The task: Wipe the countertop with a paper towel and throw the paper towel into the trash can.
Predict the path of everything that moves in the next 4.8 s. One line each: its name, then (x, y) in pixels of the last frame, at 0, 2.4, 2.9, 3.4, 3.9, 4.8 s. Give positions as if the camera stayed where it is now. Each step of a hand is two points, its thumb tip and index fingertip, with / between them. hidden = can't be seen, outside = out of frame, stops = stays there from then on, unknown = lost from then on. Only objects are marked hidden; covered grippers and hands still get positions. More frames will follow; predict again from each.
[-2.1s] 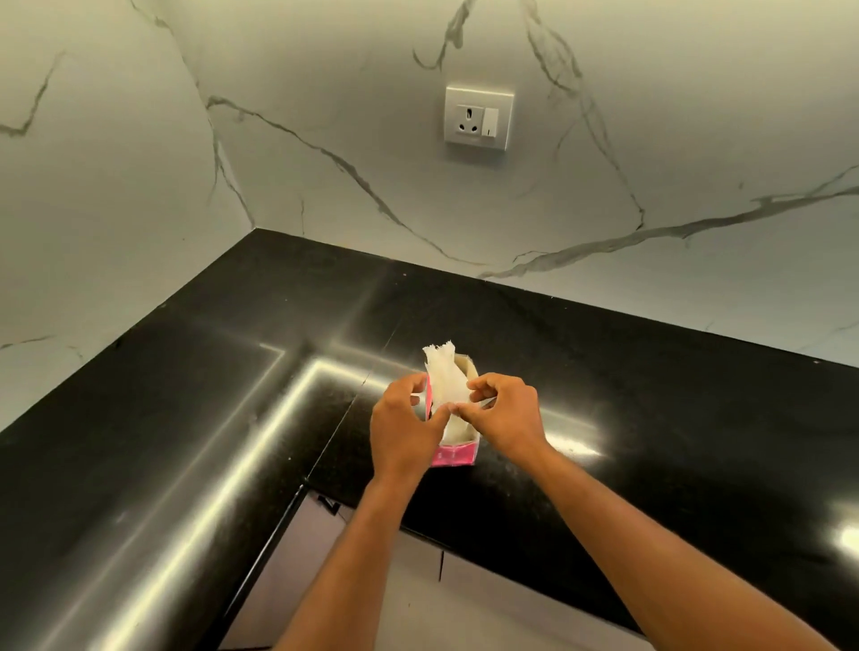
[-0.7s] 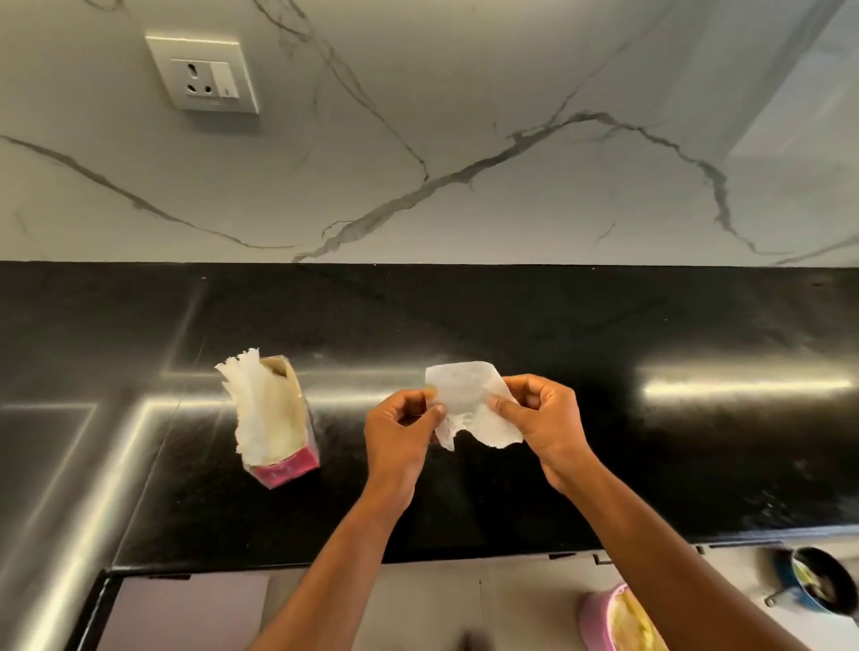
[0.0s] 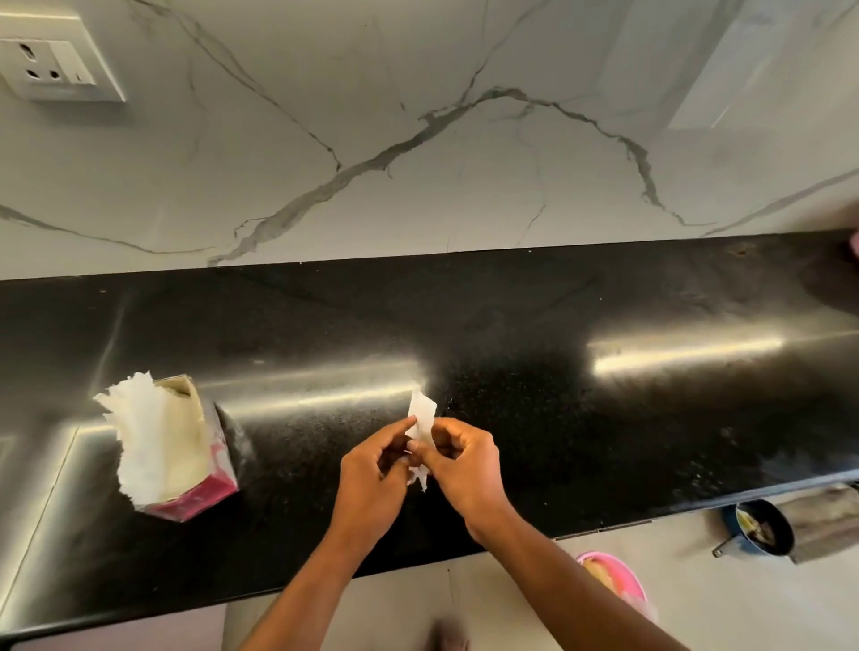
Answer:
white paper towel: (421, 427) (459, 410) (460, 389) (440, 394) (433, 418) (427, 427)
left hand: (406, 462)/(414, 420) (371, 548)/(324, 430) stops
right hand: (415, 444)/(414, 431) (451, 455)/(450, 411) (465, 428)/(449, 401) (447, 444)/(422, 408) (449, 475)/(420, 437) (441, 480)/(413, 447)

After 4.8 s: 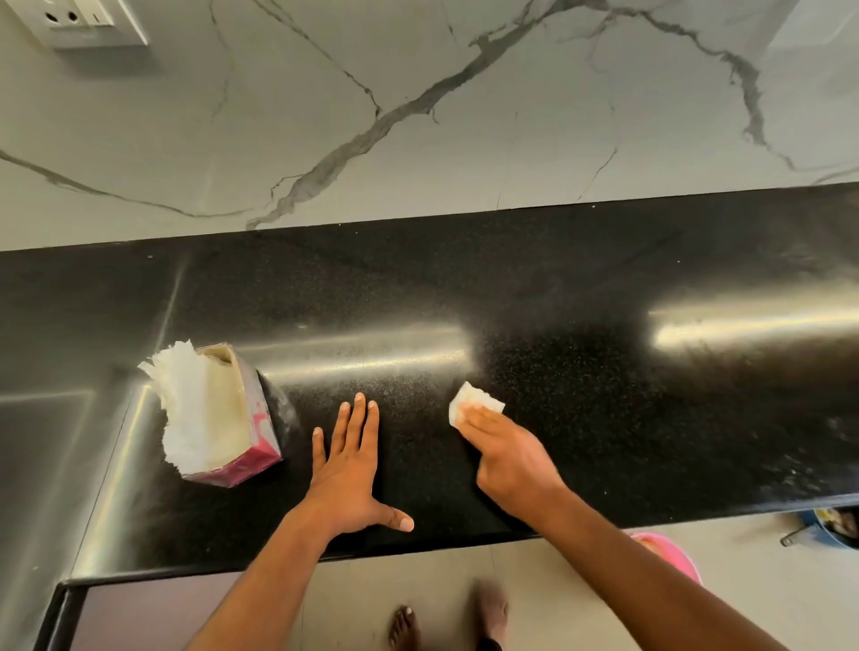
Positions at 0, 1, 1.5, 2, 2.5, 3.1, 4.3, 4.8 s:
white paper towel: (474, 404) (516, 382) (528, 371) (520, 370) (478, 380) (540, 410) (451, 447) (492, 484)
left hand: (414, 525)/(365, 402) (412, 525)/(367, 401) (412, 525)/(367, 402) (413, 526)/(368, 401) (413, 526)/(368, 403) (413, 526)/(368, 403) (424, 516)/(381, 401) (484, 505)/(490, 458)
right hand: (488, 461)/(459, 424) (529, 425)/(499, 391) (540, 415)/(511, 379) (525, 423)/(501, 373) (484, 431)/(466, 385) (559, 417)/(549, 413) (478, 489)/(452, 428) (506, 492)/(502, 489)

